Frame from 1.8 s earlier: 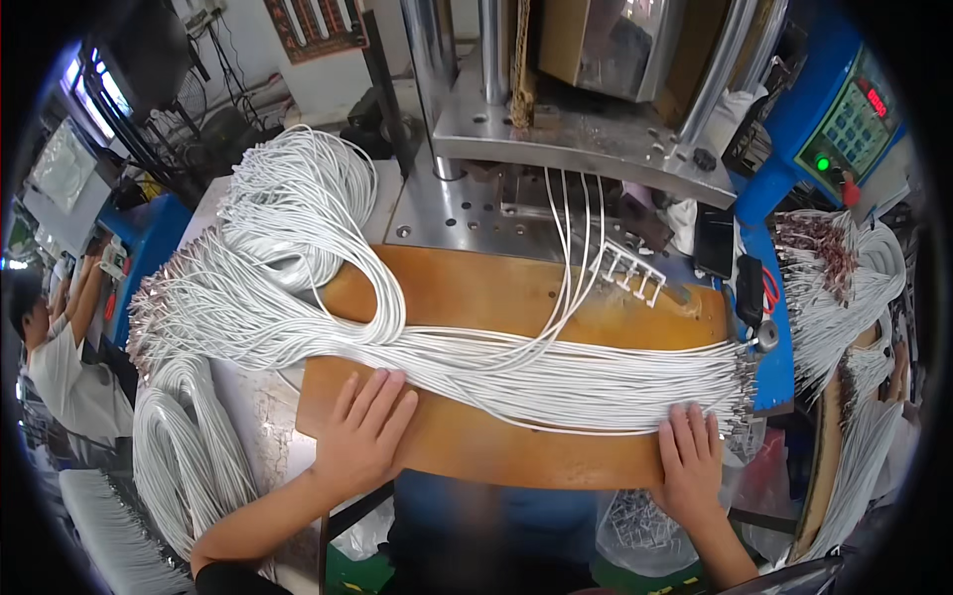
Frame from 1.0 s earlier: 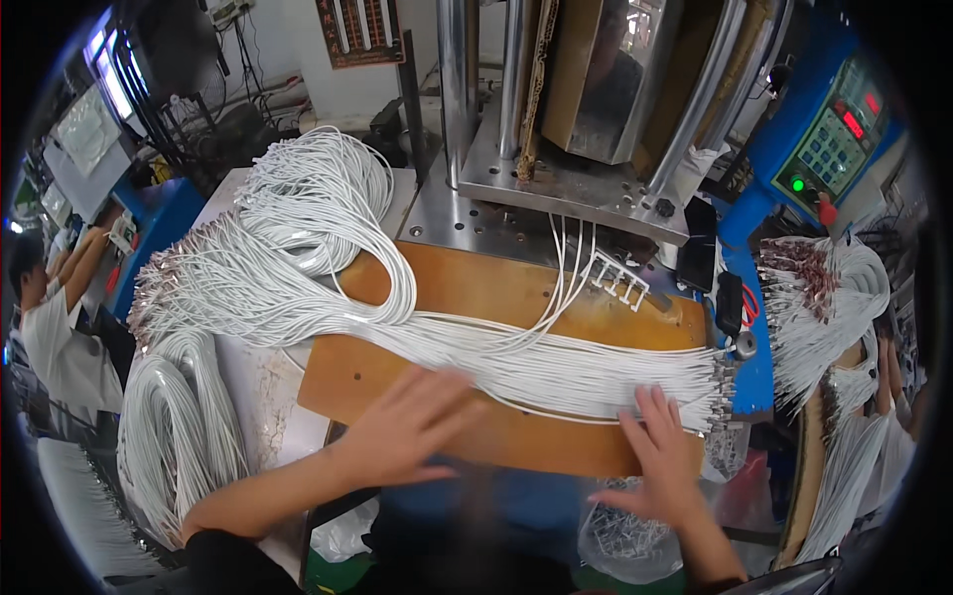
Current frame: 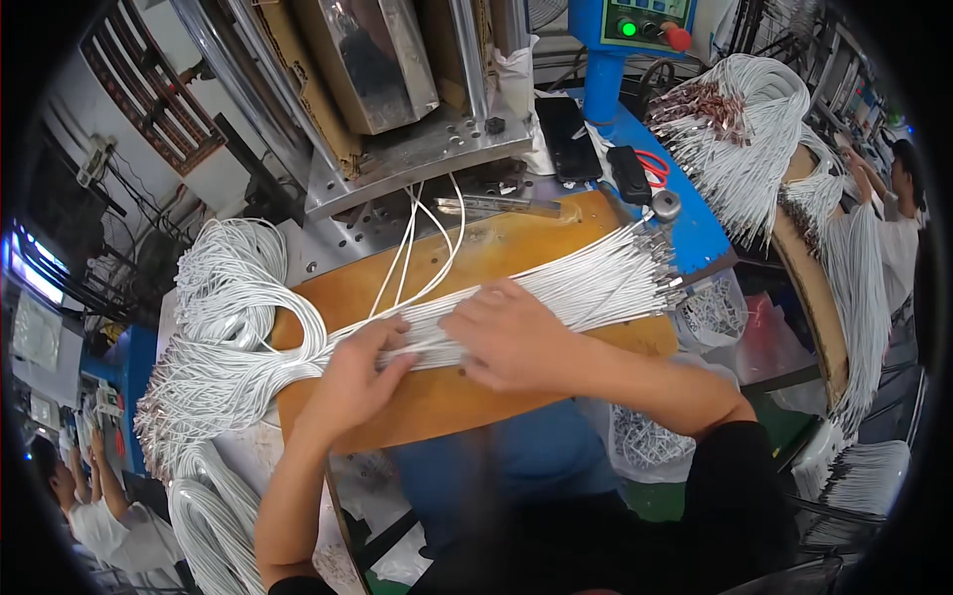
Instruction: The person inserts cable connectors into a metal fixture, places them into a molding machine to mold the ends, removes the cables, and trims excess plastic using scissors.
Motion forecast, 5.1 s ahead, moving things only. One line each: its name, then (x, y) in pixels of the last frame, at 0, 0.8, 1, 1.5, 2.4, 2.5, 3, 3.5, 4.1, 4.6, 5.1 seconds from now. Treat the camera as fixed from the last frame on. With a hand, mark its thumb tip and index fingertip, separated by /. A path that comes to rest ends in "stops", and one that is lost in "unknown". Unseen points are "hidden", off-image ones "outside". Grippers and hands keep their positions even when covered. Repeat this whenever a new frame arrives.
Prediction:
metal fixture bar: (499, 205) (499, 205) (499, 205) (494, 201) (481, 221) (478, 223) (476, 233) (489, 237) (494, 233) (513, 239) (517, 244)
small bunch of white cables: (424, 345) (431, 368) (522, 409) (506, 355) (505, 361) (506, 363) (505, 362) (515, 356) (512, 352) (523, 358) (524, 357)
left hand: (410, 356)/(398, 337) (396, 401)/(384, 400) (560, 384)/(558, 389) (537, 259)/(540, 277) (528, 270)/(527, 272) (528, 272)/(526, 276) (525, 260)/(524, 275) (512, 269)/(506, 284) (492, 254)/(499, 267) (441, 235)/(428, 213) (444, 201)/(458, 203)
right hand: (479, 351)/(469, 319) (597, 277)/(592, 265) (560, 321)/(535, 305) (565, 209)/(546, 179) (526, 234)/(527, 258) (526, 236)/(517, 255) (527, 244)/(513, 241) (533, 263)/(527, 247) (538, 257)/(531, 245) (559, 250)/(563, 249) (476, 138)/(476, 132)

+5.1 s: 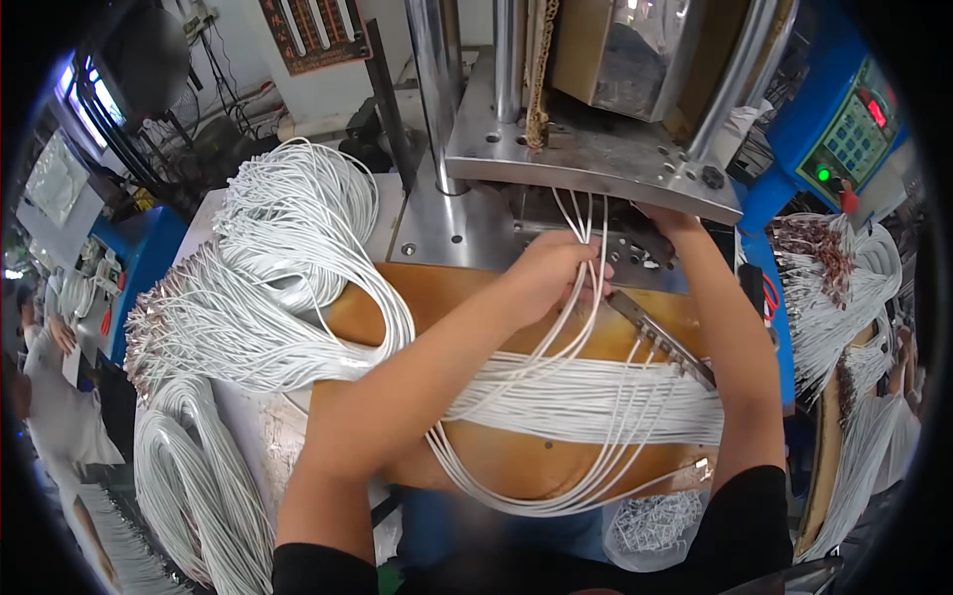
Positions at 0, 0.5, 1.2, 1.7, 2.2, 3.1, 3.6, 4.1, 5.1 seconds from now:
metal fixture bar: (661, 338) (661, 338) (663, 342) (648, 232) hidden hidden hidden hidden hidden
metal fixture bar: hidden (616, 210) (662, 283) stops
white plastic runner: hidden (606, 221) (637, 284) stops
small bunch of white cables: (578, 305) (594, 339) (351, 279) hidden hidden hidden hidden hidden hidden
small bunch of white cables: (614, 446) (614, 446) (604, 457) (624, 360) (588, 312) (591, 301) (587, 305) (599, 311) (599, 311)
single white cable: (625, 494) (625, 494) (625, 494) (625, 494) (625, 494) (625, 494) (625, 494) (625, 494) (534, 491)
left hand: (593, 245)/(602, 252) (618, 307)/(617, 329) (471, 323)/(462, 306) (651, 382)/(639, 364) (619, 246)/(607, 242) (559, 209)/(570, 182) (567, 204)/(576, 174) (414, 466)/(431, 416) (524, 432)/(572, 374)
right hand: (628, 183)/(629, 175) (641, 225)/(649, 227) (690, 349)/(702, 351) (677, 233)/(672, 220) (642, 184)/(645, 176) (590, 195)/(587, 178) (617, 204)/(608, 173) (659, 490)/(661, 432) (643, 346)/(658, 288)

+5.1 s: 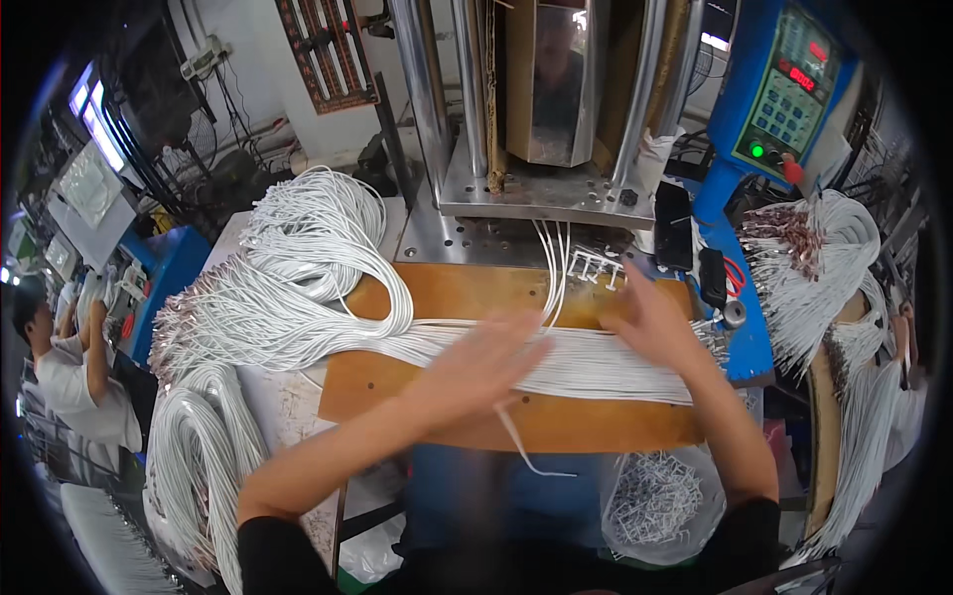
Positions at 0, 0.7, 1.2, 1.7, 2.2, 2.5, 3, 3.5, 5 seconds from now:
metal fixture bar: (603, 254) (603, 254) (603, 254) (603, 254) (603, 254) (614, 262) (613, 284) (600, 272) (605, 293)
small bunch of white cables: hidden hidden hidden (571, 382) (580, 422) (549, 395) (560, 380) (569, 387) (576, 392)
single white cable: (518, 446) (555, 425) hidden hidden hidden hidden hidden hidden hidden
left hand: (509, 397)/(542, 336) (523, 370)/(509, 355) (520, 350)/(514, 344) (542, 390)/(525, 389) (635, 378)/(627, 397) (618, 326)/(606, 333) (609, 309)/(607, 320) (615, 329)/(607, 340) (605, 311)/(602, 326)
right hand: (610, 321)/(621, 272) (574, 397)/(590, 345) (682, 359)/(680, 345) (624, 389)/(624, 366) (655, 323)/(651, 300) (645, 290)/(631, 267) (637, 304)/(623, 309) (632, 298)/(617, 304) (625, 318)/(626, 307)

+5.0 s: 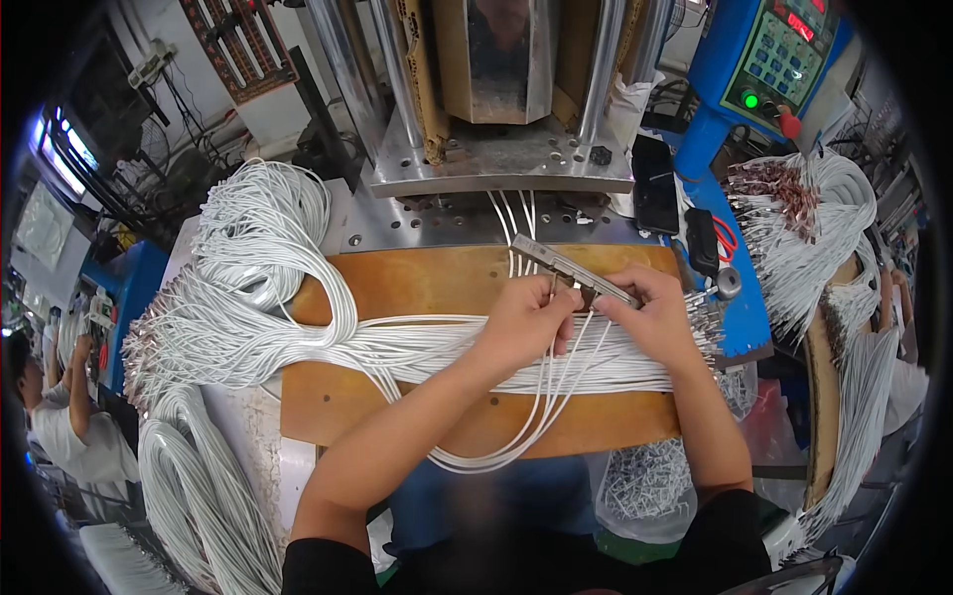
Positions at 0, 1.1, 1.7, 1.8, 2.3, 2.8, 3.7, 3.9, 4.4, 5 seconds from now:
metal fixture bar: (575, 272) (602, 298) (602, 298) (602, 298) (602, 298) (602, 298) hidden hidden hidden hidden
white plastic runner: hidden hidden hidden hidden (561, 232) (706, 308) hidden hidden hidden hidden
small bunch of white cables: (518, 238) (518, 238) (493, 253) (507, 277) (208, 257) hidden hidden hidden hidden hidden
small bunch of white cables: (548, 394) (551, 408) (551, 408) (551, 408) (551, 408) (551, 408) (511, 289) (528, 278) (518, 270) (527, 268)
left hand: (577, 292)/(575, 309) (500, 211)/(501, 210) (517, 199)/(532, 206) (542, 221)/(555, 234) (196, 223)/(210, 249) (380, 268)/(375, 261) (535, 225)/(525, 225) (534, 215)/(533, 206) (477, 187)/(483, 160) (475, 179)/(475, 157)
right hand: (601, 298)/(602, 284) (593, 229)/(610, 234) (556, 145)/(564, 130) (570, 164)/(583, 139) (590, 227)/(601, 226) (708, 325)/(711, 316) (572, 152)/(574, 137) (575, 159)/(575, 143) (519, 185)/(512, 160) (541, 177)/(535, 158)

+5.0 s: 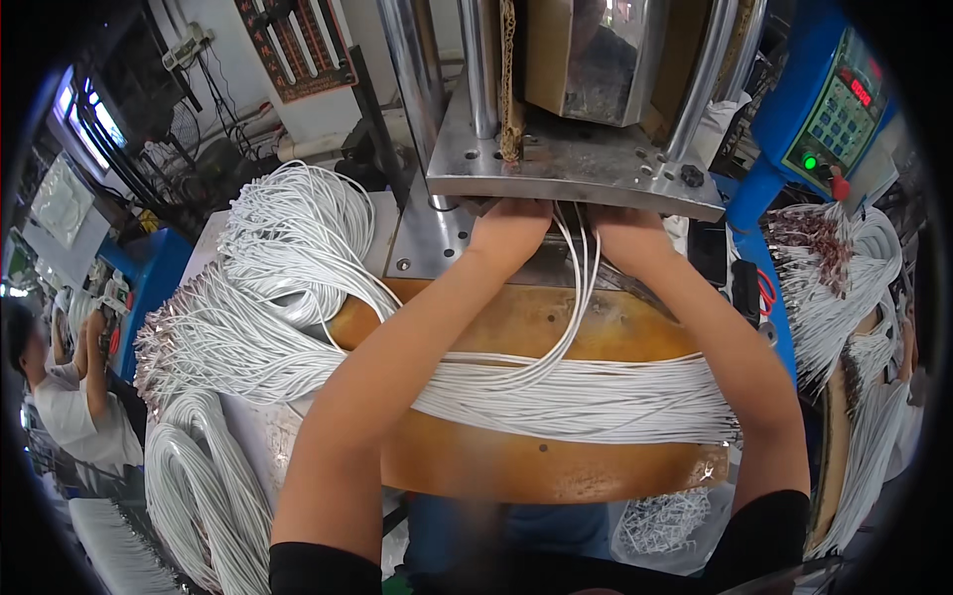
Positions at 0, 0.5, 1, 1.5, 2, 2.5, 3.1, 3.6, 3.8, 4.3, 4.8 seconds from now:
small bunch of white cables: hidden hidden hidden hidden hidden hidden (541, 352) (550, 373) (513, 346) (576, 454) (566, 429)
left hand: (531, 212)/(533, 189) (450, 468)/(473, 428) (424, 471)/(450, 442) (516, 511)/(539, 451) (509, 422)/(492, 342) (507, 383)/(503, 361) (492, 356)/(489, 365) (530, 396)/(528, 384) (410, 322)/(443, 342) (656, 401)/(644, 417) (616, 322)/(626, 327)
right hand: (598, 216)/(592, 195) (647, 483)/(647, 428) (665, 475)/(667, 433) (609, 504)/(633, 425) (668, 430)/(701, 355) (561, 403)/(563, 361) (615, 383)/(613, 355) (599, 395)/(599, 369) (643, 377)/(643, 362) (685, 345)/(680, 306) (658, 319)/(653, 301)

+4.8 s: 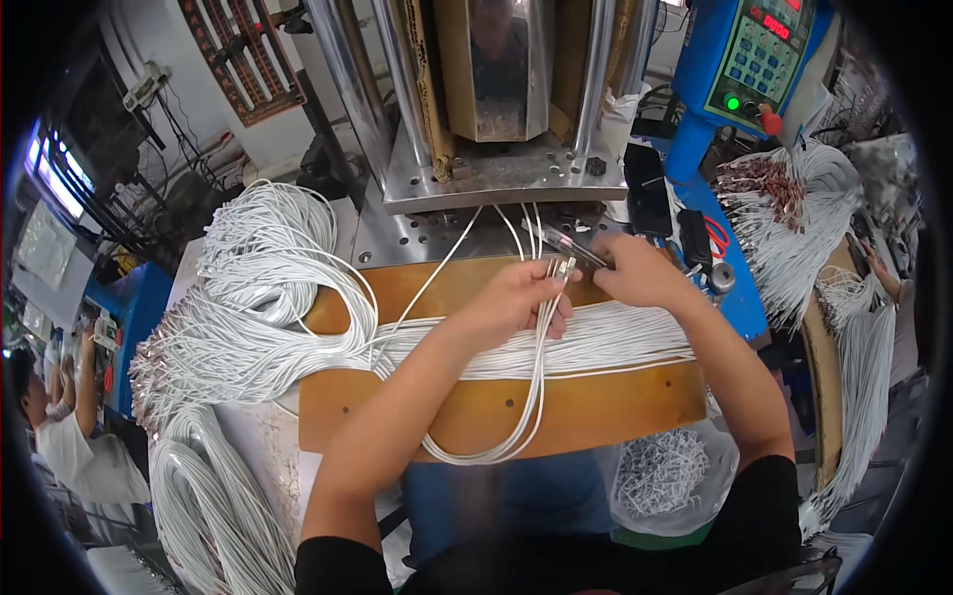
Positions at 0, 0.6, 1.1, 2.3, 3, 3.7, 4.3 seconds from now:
metal fixture bar: (573, 247) (555, 249) (555, 250) (565, 250) (569, 259) (599, 290) (599, 290)
small bunch of white cables: (533, 387) (542, 394) (542, 397) (543, 394) (551, 389) (555, 398) (555, 398)
left hand: (560, 275)/(573, 281) (583, 313)/(582, 311) (585, 311)/(584, 313) (571, 282)/(568, 292) (548, 274)/(552, 288) (466, 213)/(449, 200) (508, 186)/(523, 192)
right hand: (607, 272)/(601, 256) (595, 271)/(578, 266) (596, 269)/(577, 271) (600, 277)/(591, 276) (596, 285)/(594, 280) (579, 217)/(587, 222) (551, 164)/(555, 144)

